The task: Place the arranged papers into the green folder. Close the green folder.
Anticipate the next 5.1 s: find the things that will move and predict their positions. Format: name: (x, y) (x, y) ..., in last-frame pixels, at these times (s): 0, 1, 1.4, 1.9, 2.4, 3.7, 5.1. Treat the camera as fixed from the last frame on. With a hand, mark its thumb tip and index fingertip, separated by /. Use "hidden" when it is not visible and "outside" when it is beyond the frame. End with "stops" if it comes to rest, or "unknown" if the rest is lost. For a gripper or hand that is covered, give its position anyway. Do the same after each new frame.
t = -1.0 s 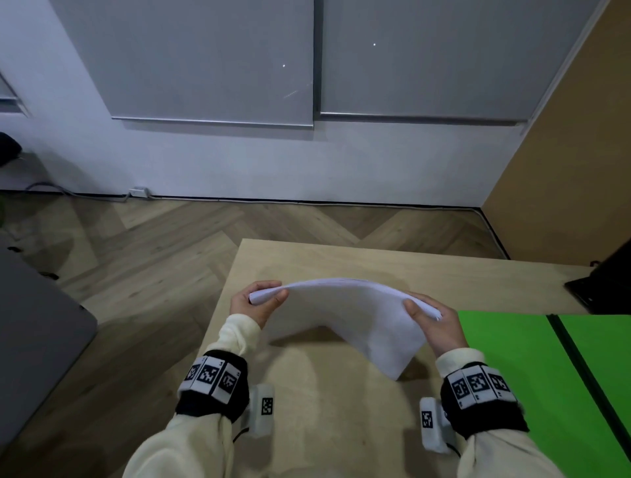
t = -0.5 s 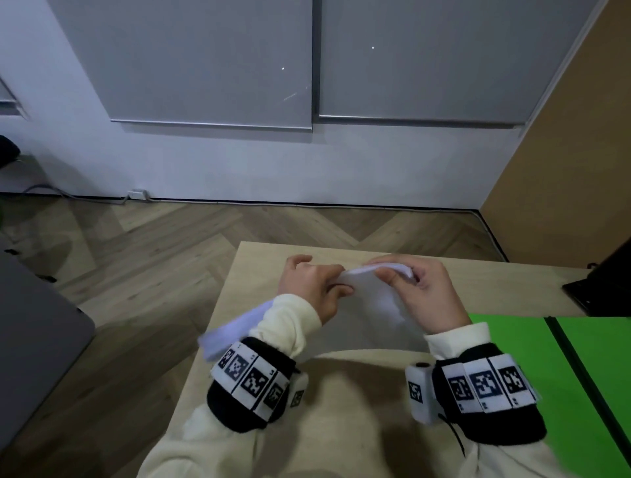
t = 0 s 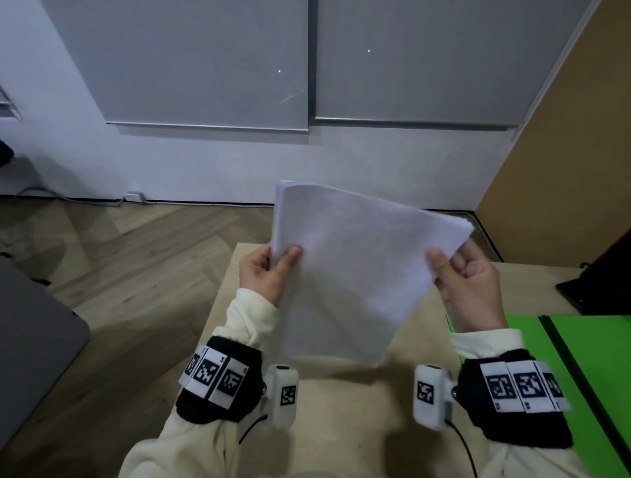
stack of white papers: (350, 268) (354, 304) (356, 293) (346, 299) (364, 328) (577, 419) (438, 364)
green folder with black spine: (582, 379) (582, 379) (582, 379) (582, 379) (582, 379) outside outside
left hand: (301, 251)/(296, 254) (320, 253)/(319, 231) (327, 247)/(330, 240) (315, 292)/(310, 279) (334, 308)/(324, 307) (512, 395)/(474, 394) (376, 314)/(360, 306)
right hand: (435, 252)/(434, 239) (395, 275)/(396, 277) (394, 269)/(397, 270) (373, 289)/(377, 281) (394, 316)/(395, 310) outside (475, 354)/(484, 348)

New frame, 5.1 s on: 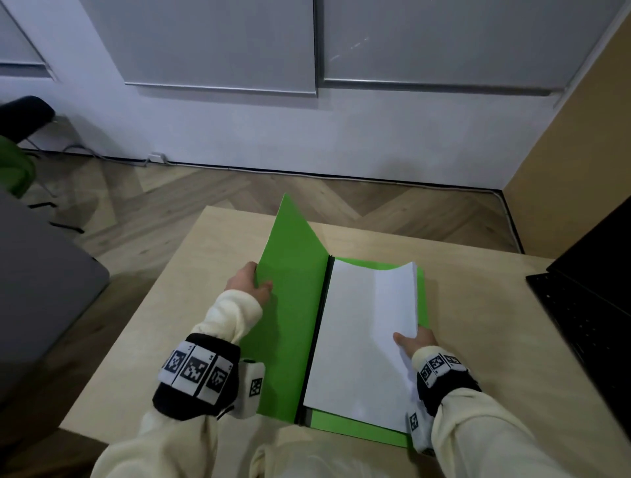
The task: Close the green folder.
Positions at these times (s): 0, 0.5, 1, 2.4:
stack of white papers: (363, 340) (366, 354) (366, 354) hidden
green folder with black spine: (311, 330) (323, 366) (412, 394) (352, 324)
left hand: (269, 282)/(262, 273) (307, 295)/(313, 290) (331, 323)/(336, 323) (295, 338)/(291, 324)
right hand: (397, 335)/(416, 331) (348, 270)/(346, 270) (414, 327)/(409, 316) (401, 346)/(399, 340)

